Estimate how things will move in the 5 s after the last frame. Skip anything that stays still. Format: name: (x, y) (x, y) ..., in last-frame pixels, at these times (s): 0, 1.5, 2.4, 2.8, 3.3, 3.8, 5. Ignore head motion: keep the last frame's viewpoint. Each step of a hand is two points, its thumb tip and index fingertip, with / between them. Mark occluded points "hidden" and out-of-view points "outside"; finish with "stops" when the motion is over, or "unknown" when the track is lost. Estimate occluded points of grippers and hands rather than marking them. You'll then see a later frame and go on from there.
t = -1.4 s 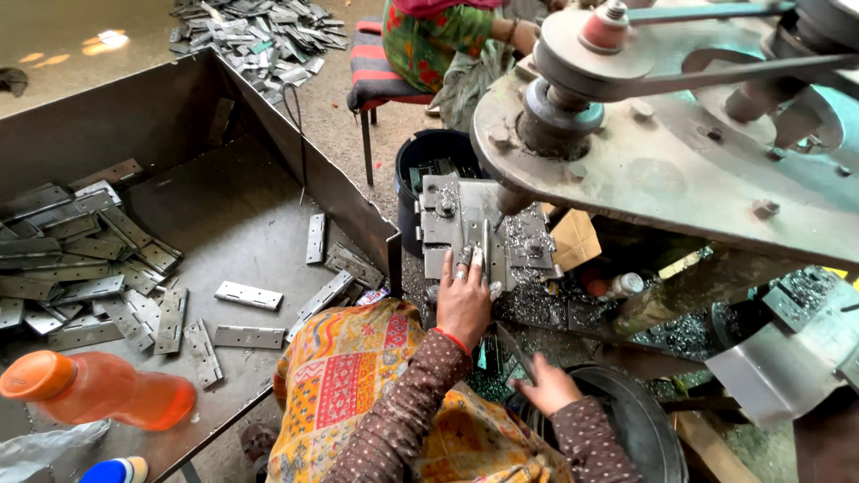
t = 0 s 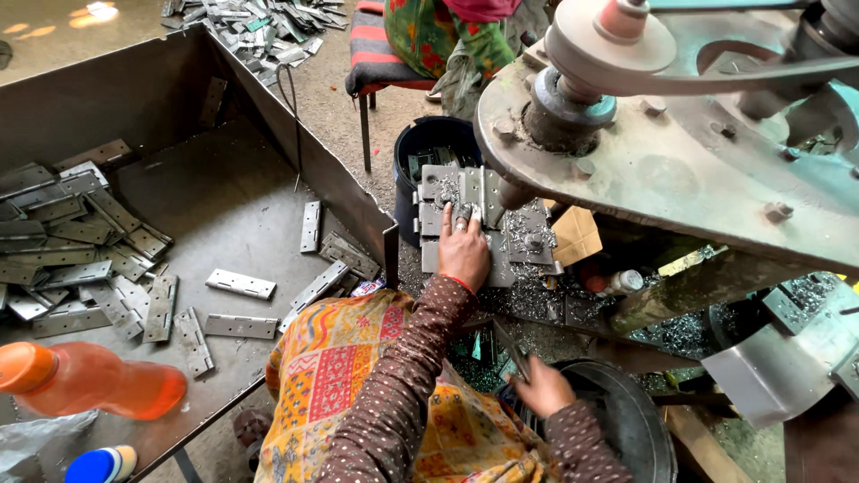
steel hinge: (193, 342) (151, 305) (369, 220) (481, 246) (484, 248) (484, 246) (481, 214)
left hand: (483, 239)/(473, 241) (215, 329)/(182, 319) (360, 248)/(351, 236) (470, 278)/(463, 259) (487, 284)/(478, 263) (486, 283)/(476, 257) (482, 251)/(477, 249)
right hand: (508, 375)/(527, 366) (544, 335)/(557, 333) (528, 348)/(534, 342) (520, 352)/(528, 345) (515, 363)/(536, 353) (513, 376)/(527, 365) (511, 372)/(530, 370)

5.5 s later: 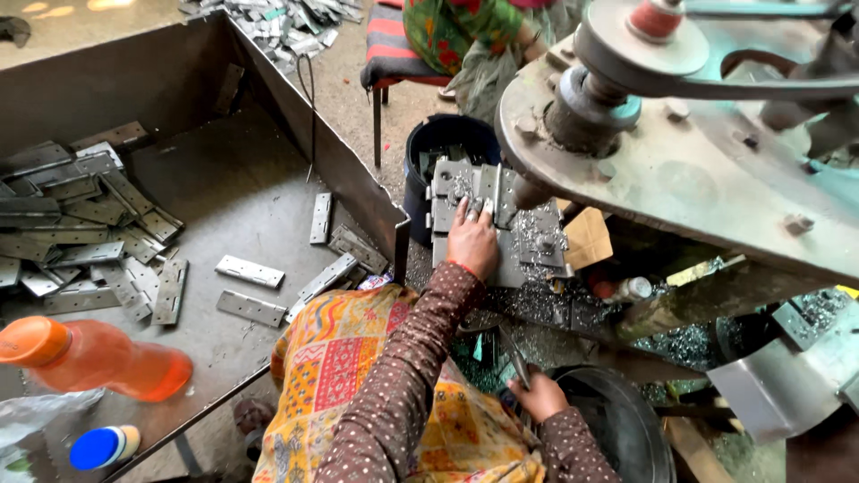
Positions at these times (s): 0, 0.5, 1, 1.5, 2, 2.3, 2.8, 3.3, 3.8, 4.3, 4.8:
steel hinge: (494, 195) (515, 267) (469, 246) (469, 244) (469, 244) (472, 244) (495, 240) (496, 247) (497, 251) (497, 253) (494, 243)
metal drill press lever: (515, 360) (530, 340) (522, 341) (546, 360) (546, 360) (546, 360) (536, 349) (521, 355) (526, 351) stops
left hand: (491, 235)/(484, 241) (502, 295)/(500, 281) (502, 256)/(497, 246) (518, 338)/(522, 317) (526, 332)/(524, 300) (465, 274)/(443, 229) (508, 285)/(488, 271) (493, 290)/(484, 275) (496, 296)/(486, 278) (497, 299)/(488, 278) (500, 295)/(492, 265)
right hand: (510, 377)/(528, 372) (526, 344)/(542, 333) (521, 353)/(533, 343) (553, 343)/(545, 324) (545, 342)/(538, 327) (539, 339)/(541, 321) (538, 335)/(540, 325) (516, 360)/(532, 348) (509, 371)/(532, 367) (523, 370)/(542, 358) (546, 366)/(564, 353)

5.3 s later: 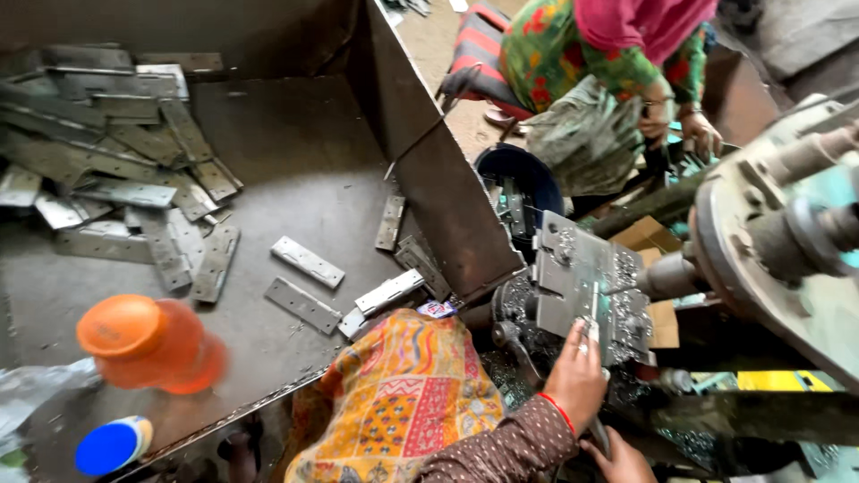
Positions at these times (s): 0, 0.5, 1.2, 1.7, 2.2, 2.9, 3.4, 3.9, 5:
steel hinge: (595, 314) (590, 311) (595, 309) (592, 307) (590, 298) (598, 294) (589, 291) (593, 281) (594, 280)
metal drill press lever: (597, 433) (592, 432) (591, 428) (583, 431) (570, 427) (579, 422) (574, 440) (574, 443) (576, 420)
left hand: (602, 378)/(589, 346) (588, 375)/(580, 357) (588, 366)/(581, 344) (577, 351)/(574, 326) (578, 348)/(569, 333) (589, 350)/(584, 326) (586, 352)/(577, 334) (588, 333)/(577, 326) (583, 327)/(570, 316)
right hand: (575, 436)/(593, 418) (577, 443)/(592, 432) (572, 439)/(589, 431) (562, 447)/(580, 434) (553, 444)/(567, 445) (563, 439)/(578, 433) (551, 441)/(568, 414) (559, 451)/(576, 437) (563, 439)/(582, 439)

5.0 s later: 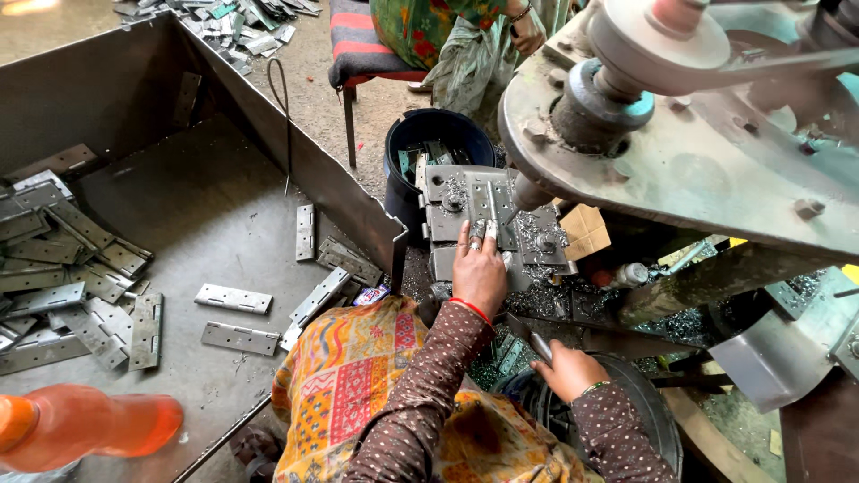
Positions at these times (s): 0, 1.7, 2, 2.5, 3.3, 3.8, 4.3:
steel hinge: (491, 209) (483, 192) (483, 192) (483, 192) (483, 192) (483, 192) hidden
steel hinge: (319, 295) (319, 295) (319, 295) (319, 290) (484, 249) (487, 232) (493, 243)
metal drill press lever: (536, 343) (534, 335) (547, 340) (536, 323) (525, 339) (523, 338) (516, 347)
left hand: (499, 257)/(489, 251) (368, 229)/(357, 224) (329, 302)/(315, 290) (322, 295)/(324, 288) (467, 273)/(461, 245) (492, 266)/(478, 252) (492, 281)/(477, 273)
right hand: (534, 365)/(555, 358) (528, 353)/(543, 340) (519, 343)/(532, 328) (509, 332)/(524, 316) (519, 356)/(538, 341) (520, 359)/(538, 343) (513, 368)/(530, 366)

